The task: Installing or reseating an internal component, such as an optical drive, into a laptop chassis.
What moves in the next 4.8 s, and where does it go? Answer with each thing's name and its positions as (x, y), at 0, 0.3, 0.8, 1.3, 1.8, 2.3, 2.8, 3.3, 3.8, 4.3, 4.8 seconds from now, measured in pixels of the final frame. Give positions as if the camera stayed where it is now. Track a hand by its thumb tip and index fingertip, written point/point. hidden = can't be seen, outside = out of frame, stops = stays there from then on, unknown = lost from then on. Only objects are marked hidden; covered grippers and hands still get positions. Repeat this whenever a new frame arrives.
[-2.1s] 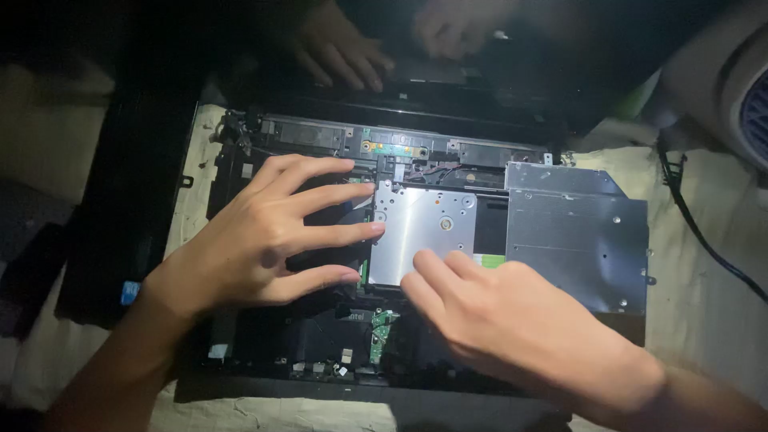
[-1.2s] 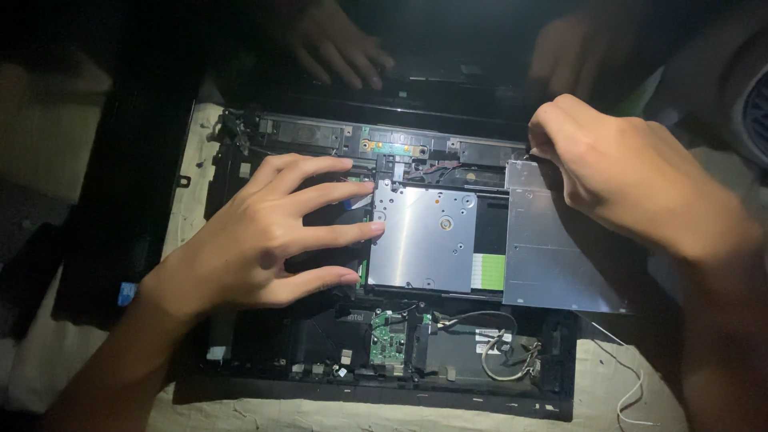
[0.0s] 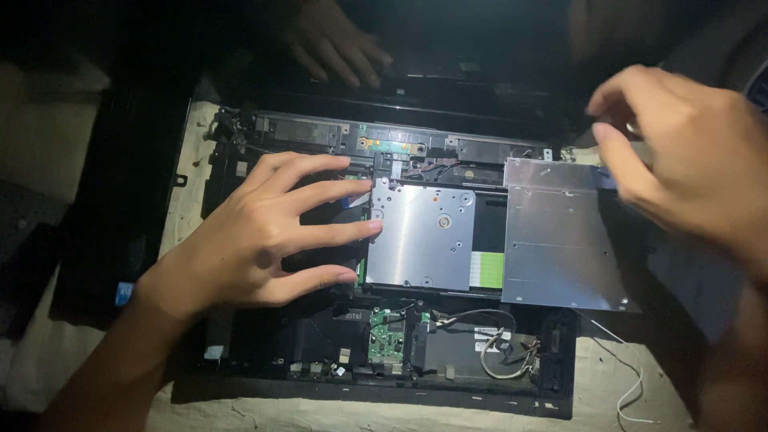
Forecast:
silver optical drive with extended tray: (526, 238) (525, 238) (528, 251) (532, 286) (544, 283) (527, 297) stops
perforated metal cover plate: (420, 235) (418, 235) (419, 242) (422, 252) (430, 254) stops
small white screwdriver: hidden (662, 163) (678, 183) (662, 236) (713, 248) (453, 158) (446, 155) (448, 156) (428, 150) (423, 161) hidden
left hand: (351, 277)/(379, 233) (349, 277)/(376, 233) (351, 279)/(376, 235) (354, 282)/(380, 239) (389, 260)/(356, 205) (417, 228)/(364, 202) (412, 229)/(374, 204) (411, 230)/(373, 204) (405, 228)/(371, 204) stops
right hand: (600, 132)/(599, 112) (584, 203)/(613, 160) (612, 201)/(626, 223) (603, 257)/(613, 237) (720, 235)/(703, 188) (407, 181)/(446, 168) (405, 171)/(434, 160) (406, 178)/(434, 162) (422, 164)/(429, 153) (403, 163)/(420, 155) (416, 174)/(402, 142)

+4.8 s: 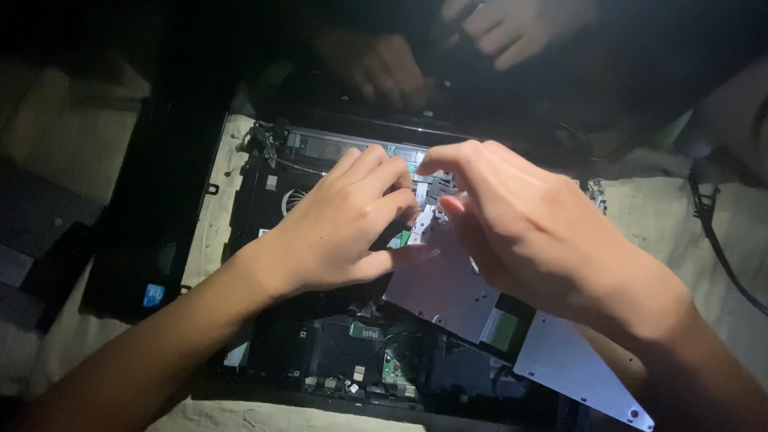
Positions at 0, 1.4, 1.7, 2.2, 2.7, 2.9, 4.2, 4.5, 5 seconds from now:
small white screwdriver: hidden (465, 169) (509, 147) (475, 164) (628, 154) (636, 152) (619, 150) (648, 136) (469, 245)
left hand: (428, 250)/(398, 221) (428, 251)/(398, 223) (435, 256)/(399, 226) (435, 256)/(405, 223) (433, 259)/(406, 228) (433, 258)/(408, 227) (433, 260)/(409, 228) (430, 256)/(409, 227) (418, 228)/(407, 223)
right hand: (448, 200)/(438, 167) (463, 187)/(463, 169) (470, 154)/(495, 150) (434, 182)/(461, 169) (569, 163)/(604, 166) (590, 161)/(623, 162) (581, 158)/(614, 156) (591, 143)/(624, 145) (430, 255)/(469, 257)

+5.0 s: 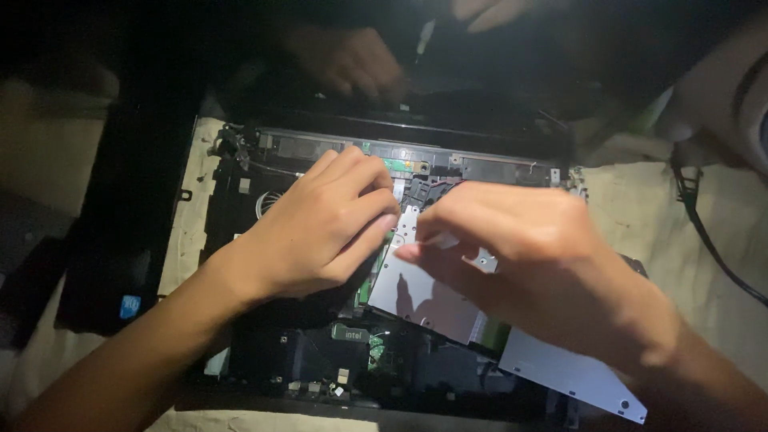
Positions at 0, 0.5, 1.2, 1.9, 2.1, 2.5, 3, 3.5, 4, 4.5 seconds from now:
small white screwdriver: (440, 241) (424, 244) (430, 223) hidden hidden hidden hidden hidden hidden hidden
right hand: (401, 253)/(440, 254) (396, 255)/(416, 253) (400, 234)/(422, 236) (400, 234)/(432, 239) (402, 232)/(413, 234) (396, 233)/(408, 236) (400, 231)/(371, 228) (391, 242)/(369, 225) (404, 236)/(380, 237) (422, 229)/(394, 224)

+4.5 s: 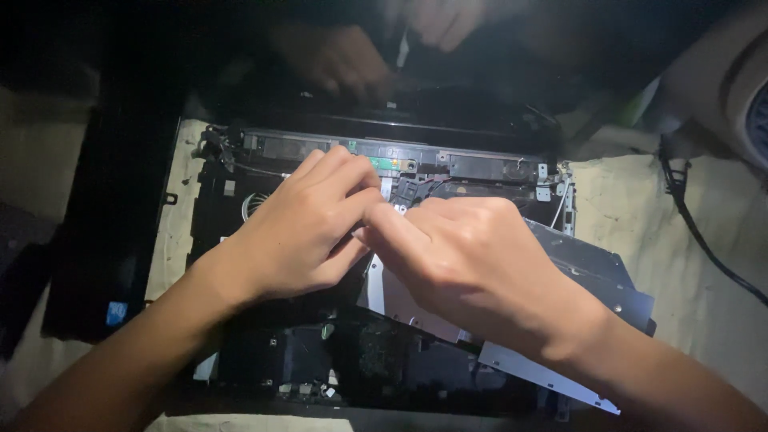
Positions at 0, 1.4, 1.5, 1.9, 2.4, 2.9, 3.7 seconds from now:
left hand: (375, 232)/(374, 218) (377, 229)/(372, 219) (378, 229)/(374, 219) (382, 231)/(375, 214) (388, 229)/(382, 210) stops
right hand: (411, 228)/(383, 224) (407, 234)/(382, 231) (393, 244)/(377, 229) (394, 227)/(399, 225) (392, 241)/(383, 220) (410, 238)/(383, 205) (422, 253)/(405, 229)

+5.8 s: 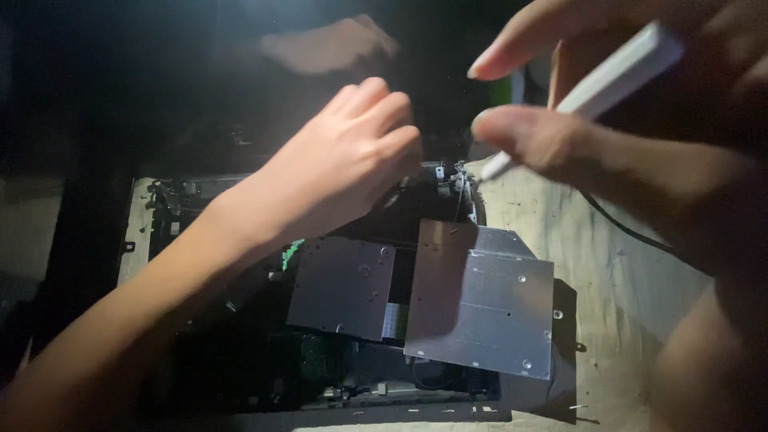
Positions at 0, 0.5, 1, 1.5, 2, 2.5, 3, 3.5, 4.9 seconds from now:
silver optical drive with extended tray: (438, 294) (438, 294) (438, 294) (438, 294) (438, 294) (438, 294) (438, 294) (435, 321) (417, 302)
perforated metal cover plate: (342, 288) (369, 300) (360, 327) (338, 328) (336, 338) (321, 343) (262, 378) hidden (171, 258)
small white screwdriver: hidden (563, 67) (468, 182) (483, 151) (483, 147) (486, 148) (469, 180) hidden (421, 248)
left hand: (409, 161)/(398, 158) (374, 337)/(387, 229) (396, 367)/(380, 290) (400, 365)/(385, 291) (387, 353)/(361, 304) (405, 335)/(369, 276) (307, 310)/(271, 304) (296, 264)/(271, 229) (345, 300)/(316, 248)

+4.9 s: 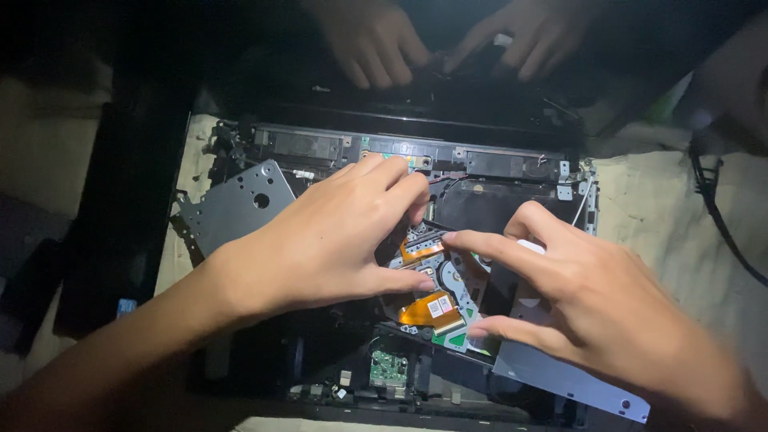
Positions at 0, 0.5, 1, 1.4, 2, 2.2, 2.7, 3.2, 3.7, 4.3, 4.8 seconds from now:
silver optical drive with extended tray: (518, 310) (520, 308) (511, 309) (510, 308) (503, 308) (504, 306) (514, 309) (514, 335) stops
perforated metal cover plate: (236, 214) (236, 214) (236, 214) (236, 214) (256, 233) (254, 231) (244, 250) (221, 245) (231, 295) (280, 287) (283, 286)
small white screwdriver: (529, 247) (531, 257) (526, 271) (521, 263) hidden hidden hidden (548, 251) (524, 208) (458, 228) (454, 238)
left hand: (429, 292)/(404, 227) (429, 269)/(440, 251) (464, 295)/(433, 262) (424, 275)/(402, 254) (275, 272)/(250, 155) (275, 265)/(226, 169) (275, 246)/(285, 194) (259, 219)/(288, 201) (306, 259)/(300, 261) (293, 275)/(313, 237) (305, 263)/(310, 233)
right hand: (475, 331)/(450, 240) (480, 331)/(464, 253) (473, 333)/(471, 255) (470, 332)/(469, 253) (474, 333)/(472, 255) (474, 331)/(475, 255) (473, 336)/(474, 240) (514, 315)/(519, 202) (481, 218)/(487, 220) (422, 241)/(440, 231) (423, 248)/(440, 244)

